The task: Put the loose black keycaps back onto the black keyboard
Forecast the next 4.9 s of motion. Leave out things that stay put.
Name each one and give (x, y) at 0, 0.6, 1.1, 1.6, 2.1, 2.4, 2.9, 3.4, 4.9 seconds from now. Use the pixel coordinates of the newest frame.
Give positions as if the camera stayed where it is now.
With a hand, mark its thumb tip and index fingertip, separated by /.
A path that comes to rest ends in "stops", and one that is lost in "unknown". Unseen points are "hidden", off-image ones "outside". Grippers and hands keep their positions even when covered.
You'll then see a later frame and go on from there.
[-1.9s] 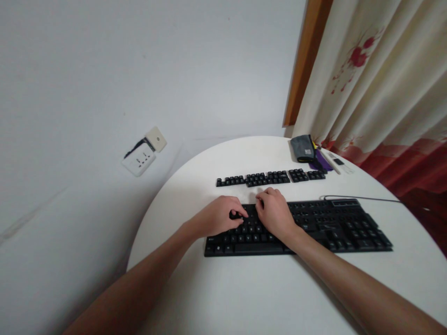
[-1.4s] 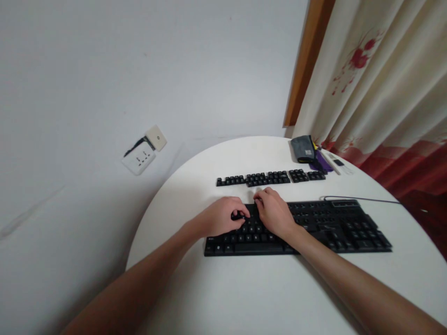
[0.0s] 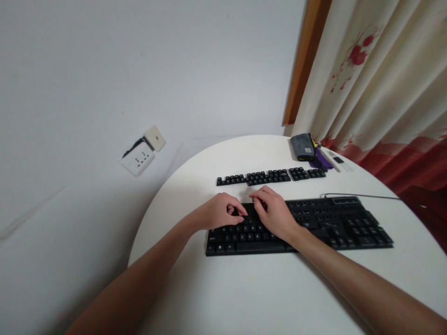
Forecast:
right hand: (257, 200)/(248, 200) (256, 200)/(247, 201) (256, 200)/(248, 201) (256, 201)/(248, 201) (255, 201)/(247, 201) (255, 201)/(247, 201) (255, 201)/(248, 201) (253, 203)/(248, 200) (258, 216)/(255, 218)

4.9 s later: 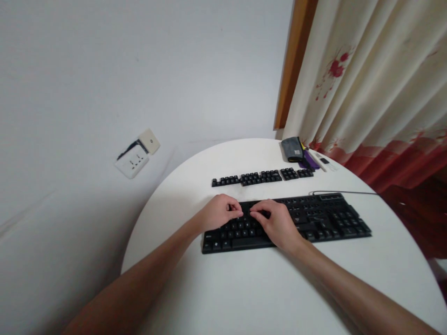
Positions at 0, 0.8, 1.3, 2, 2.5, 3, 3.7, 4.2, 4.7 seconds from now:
black keycap: (237, 211) (242, 216) (243, 217) (246, 216) (246, 216) (246, 216) (246, 216) hidden hidden
left hand: (243, 213)/(242, 217) (242, 213)/(242, 217) (243, 213)/(247, 217) (245, 208)/(246, 211) (243, 202)/(248, 204) (243, 200)/(248, 201) (243, 199)/(247, 199) (241, 191)/(247, 187) (248, 186)/(253, 184)
right hand: (252, 213)/(250, 215) (249, 220)/(242, 221) (259, 221)/(242, 220) (262, 221)/(246, 219) (262, 222)/(249, 219) stops

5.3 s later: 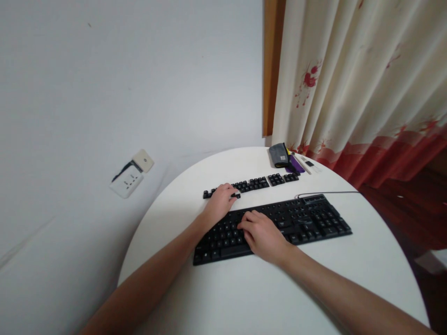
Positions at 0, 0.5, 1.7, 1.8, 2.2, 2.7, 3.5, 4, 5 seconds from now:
black keycap: (238, 195) (240, 201) (245, 215) (245, 214) (248, 213) stops
black keycap: (234, 195) (235, 199) (240, 215) (241, 215) (242, 218) (241, 221) stops
left hand: (235, 198)/(239, 193) (237, 204)/(242, 196) (240, 218)/(244, 209) (240, 219)/(243, 209) (242, 222)/(243, 214) (241, 222)/(245, 220) (243, 227)/(245, 224) (243, 227)/(243, 225) (241, 221)/(243, 224)
right hand: (246, 230)/(238, 231) (246, 231)/(239, 232) (246, 219)/(244, 214) (246, 220)/(244, 213) (250, 217)/(248, 214) stops

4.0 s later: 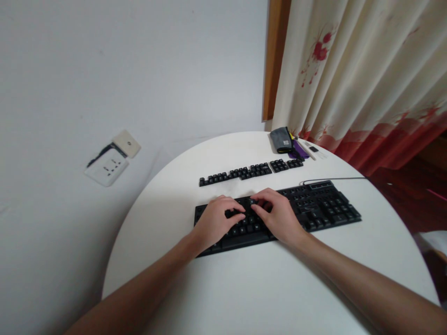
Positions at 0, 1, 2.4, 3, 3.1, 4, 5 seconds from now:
black keycap: (253, 202) (254, 201) (253, 203) (250, 207) (249, 209) (249, 212) (249, 213)
left hand: (245, 216)/(245, 214) (243, 210)/(245, 213) (237, 205)/(244, 205) (230, 210)/(243, 216) (231, 210)/(243, 216) (235, 212)/(250, 216) (236, 212)/(250, 217)
right hand: (254, 206)/(251, 202) (255, 205)/(252, 202) (254, 206)/(249, 202) (251, 211)/(246, 207) (250, 212)/(245, 209) (251, 214)/(246, 212) (259, 212)/(248, 215)

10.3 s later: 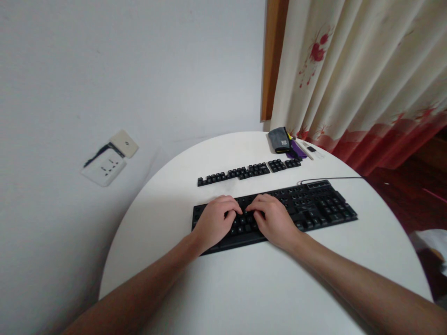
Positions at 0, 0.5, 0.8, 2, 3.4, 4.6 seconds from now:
black keycap: hidden hidden hidden hidden (245, 175) (253, 185)
left hand: (232, 210)/(243, 217) (232, 210)/(242, 217) (232, 210)/(242, 216) (232, 211)/(242, 217) (245, 180)/(248, 174) (255, 189)/(256, 186)
right hand: (258, 212)/(245, 214) (258, 211)/(245, 213) (258, 212)/(245, 213) (258, 211)/(245, 213) (286, 178)/(275, 178) (270, 186)/(265, 183)

